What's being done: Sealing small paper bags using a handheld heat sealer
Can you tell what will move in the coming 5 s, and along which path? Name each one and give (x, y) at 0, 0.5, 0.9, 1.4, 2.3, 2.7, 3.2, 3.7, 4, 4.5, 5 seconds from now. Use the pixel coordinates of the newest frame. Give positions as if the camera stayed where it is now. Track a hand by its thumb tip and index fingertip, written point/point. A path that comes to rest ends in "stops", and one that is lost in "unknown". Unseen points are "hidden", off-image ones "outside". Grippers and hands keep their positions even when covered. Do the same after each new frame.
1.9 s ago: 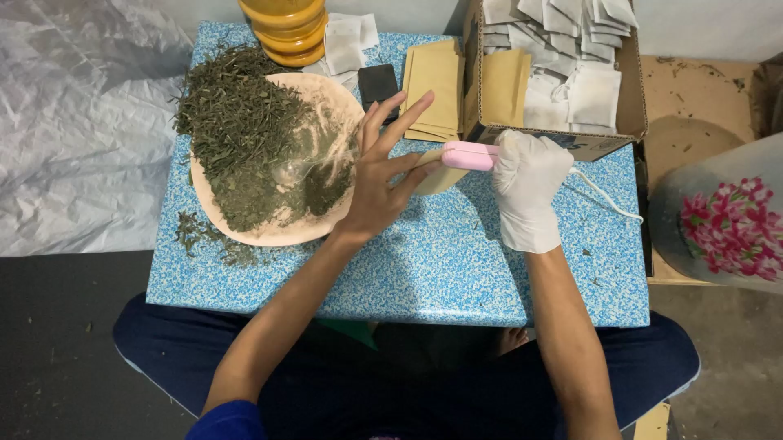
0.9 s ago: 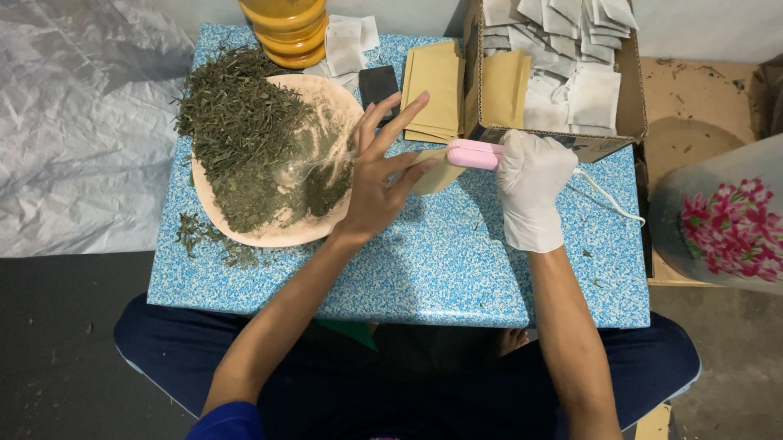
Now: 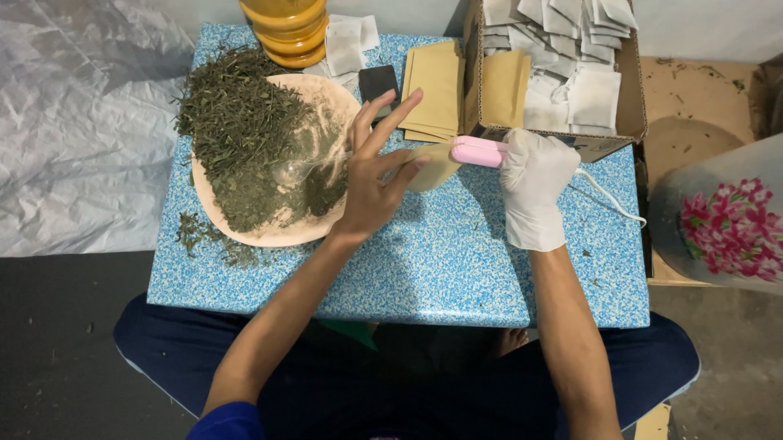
pink handheld heat sealer: (483, 153) (486, 151) (488, 150) (490, 148) (530, 133) (525, 128) (503, 142) (489, 148) (488, 147) (503, 161) (473, 172)
small brown paper bag: (432, 167) (431, 165) (430, 165) (429, 162) (395, 139) (406, 152) (415, 158) (417, 162) (420, 165) (414, 179) (413, 202)
left hand: (432, 155)/(427, 163) (430, 156)/(428, 158) (429, 156)/(430, 155) (425, 152)/(424, 159) (384, 126)/(394, 145) (394, 130)/(404, 144) (407, 144)/(415, 141) (401, 145)/(417, 145) (407, 150)/(420, 148) (413, 147)/(411, 115) (432, 179)/(454, 167)
right hand: (518, 137)/(512, 149) (520, 137)/(514, 149) (522, 135)/(515, 148) (522, 133)/(516, 146) (576, 113)/(536, 129) (544, 137)/(538, 133) (471, 178)/(512, 130) (459, 180)/(501, 143) (454, 176)/(496, 144) (474, 213)/(493, 148) (453, 191)/(464, 180)

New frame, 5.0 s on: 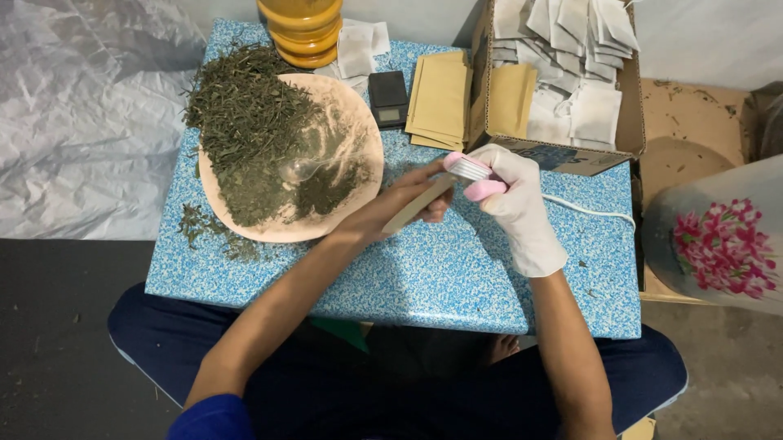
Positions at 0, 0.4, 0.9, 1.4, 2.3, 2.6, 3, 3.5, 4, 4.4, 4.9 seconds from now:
pink handheld heat sealer: (480, 177) (476, 169) (485, 157) (497, 149) (514, 140) (507, 146) (490, 154) (474, 158) (472, 166) (470, 168) (463, 175)
small brown paper bag: (418, 204) (437, 204) (430, 182) (440, 181) (447, 178) (441, 174) (440, 178) (442, 178) (440, 185) (438, 178) (440, 174)
left hand: (439, 182)/(460, 172) (432, 161)/(447, 150) (428, 154)/(424, 149) (429, 152)/(427, 147) (444, 162)/(443, 172) (442, 156)/(439, 163) (445, 162)/(437, 172) (442, 167)/(434, 170) (445, 171)/(438, 168) (449, 179)/(448, 144) (453, 187)/(453, 158)
right hand: (460, 195)/(470, 185) (462, 196)/(474, 175) (468, 170)/(479, 165) (489, 165)/(485, 158) (508, 148)/(499, 147) (482, 166)/(508, 143) (456, 183)/(493, 142) (442, 186)/(484, 146) (441, 183)/(480, 161) (444, 187)/(479, 168) (441, 183)/(473, 167)

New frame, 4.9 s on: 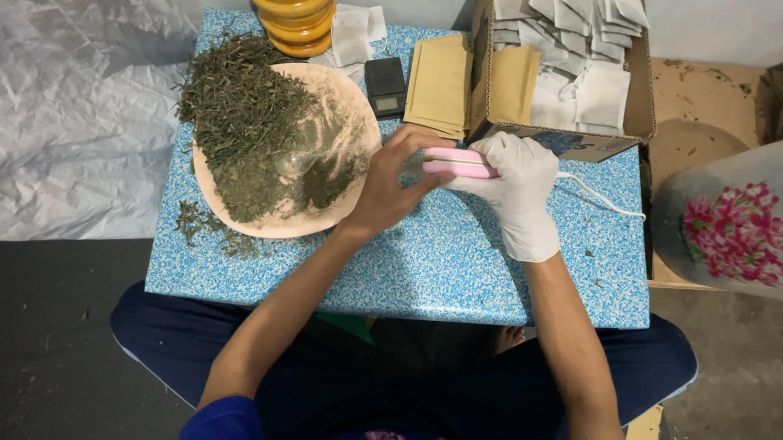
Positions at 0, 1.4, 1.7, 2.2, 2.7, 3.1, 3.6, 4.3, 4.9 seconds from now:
pink handheld heat sealer: (462, 164) (450, 157) (451, 157) (460, 152) (463, 151) (465, 150) (466, 149) (469, 148) (472, 146)
left hand: (452, 177)/(451, 147) (446, 167)/(442, 142) (443, 174)/(443, 143) (435, 160)/(436, 152) (433, 153)/(430, 157) (434, 154)/(430, 155) (432, 151)/(427, 154) (429, 147)/(428, 148) (427, 145)/(423, 148)
right hand: (439, 173)/(472, 155) (442, 181)/(474, 150) (440, 174)/(472, 149) (443, 171)/(481, 150) (446, 166)/(483, 151) (447, 166)/(485, 150) (448, 166)/(486, 150) (451, 161)/(489, 150) (454, 160)/(492, 149)

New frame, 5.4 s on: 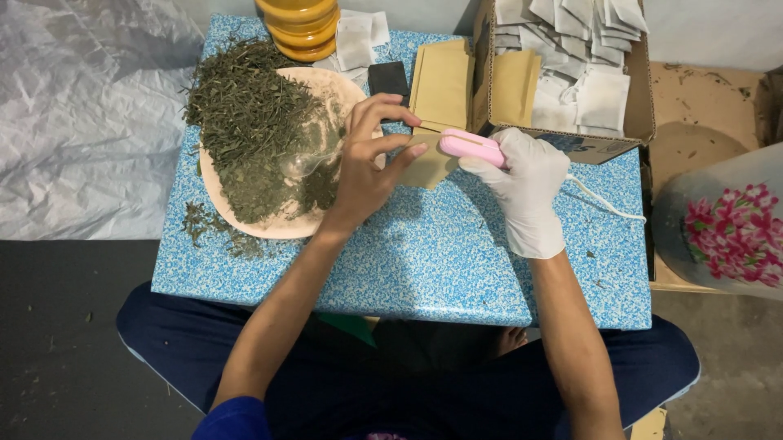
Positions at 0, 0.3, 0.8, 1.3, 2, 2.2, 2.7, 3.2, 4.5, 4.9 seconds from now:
pink handheld heat sealer: (477, 148) (479, 148) (484, 146) (492, 143) (519, 123) (505, 132) (475, 149) (468, 154) (456, 158) (458, 156)
small brown paper bag: (428, 160) (426, 156) (424, 152) (424, 151) (416, 145) (428, 155) (435, 171) (436, 172) (427, 176) (427, 177)
left hand: (427, 145)/(421, 149) (424, 142)/(418, 149) (416, 138)/(411, 145) (414, 134)/(411, 142) (399, 136)/(402, 140) (417, 142)/(418, 152) (435, 154)/(427, 166) (436, 155)/(436, 161) (431, 161)/(435, 151) (428, 157)/(435, 154)
right hand: (459, 161)/(495, 150) (461, 160)/(499, 151) (465, 162)/(503, 148) (473, 159)/(512, 145) (494, 146)/(532, 117) (477, 152)/(515, 123) (449, 173)/(482, 133) (436, 182)/(473, 128) (436, 172)/(462, 148) (438, 169)/(459, 141)

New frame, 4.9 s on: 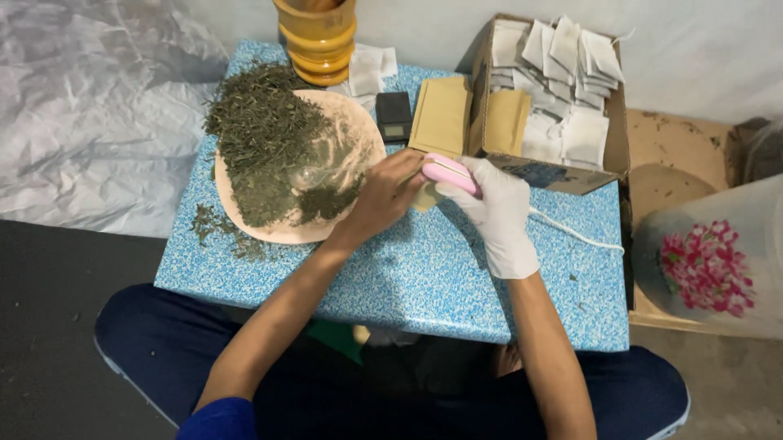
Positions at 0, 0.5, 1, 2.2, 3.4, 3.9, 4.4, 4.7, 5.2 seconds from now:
pink handheld heat sealer: (455, 176) (456, 175) (455, 174) (463, 173) (467, 172) (470, 170) (475, 171) (478, 170) (490, 165)
small brown paper bag: (426, 193) (426, 191) (425, 187) (424, 183) (422, 177) (420, 170) (417, 167) (416, 166) (406, 157)
left hand: (428, 175)/(434, 174) (430, 172)/(433, 180) (426, 167)/(431, 172) (428, 164)/(426, 170) (422, 158)/(422, 170) (416, 154)/(417, 165) (409, 150)/(410, 161) (408, 149)/(408, 160) (387, 137)/(384, 157)
right hand: (436, 186)/(457, 163) (440, 184)/(462, 171) (436, 181)/(460, 172) (440, 185)/(469, 174) (450, 182)/(470, 168) (454, 180)/(474, 166) (459, 177)/(478, 167) (461, 178)/(479, 168) (478, 169)/(491, 163)

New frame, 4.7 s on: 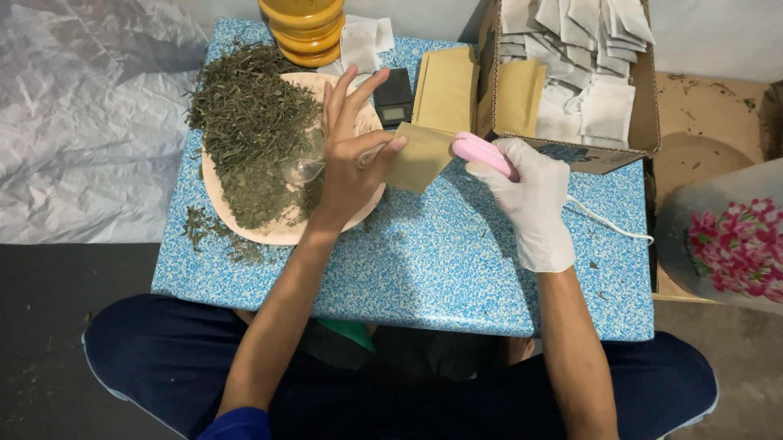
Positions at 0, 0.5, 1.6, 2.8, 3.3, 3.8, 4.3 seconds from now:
pink handheld heat sealer: (487, 155) (501, 149) (470, 167) (470, 164) stops
small brown paper bag: (418, 158) (407, 147) (434, 186) (433, 188) (433, 185) (430, 182) (430, 179)
left hand: (408, 139)/(408, 151) (384, 127)/(382, 147) (442, 166)/(439, 166) (443, 166)/(443, 171) (440, 164)/(442, 170) (437, 161)/(439, 169) (432, 158)/(431, 171)
right hand: (469, 165)/(489, 152) (488, 154)/(502, 146) (438, 185)/(463, 155) (451, 174)/(469, 154) stops

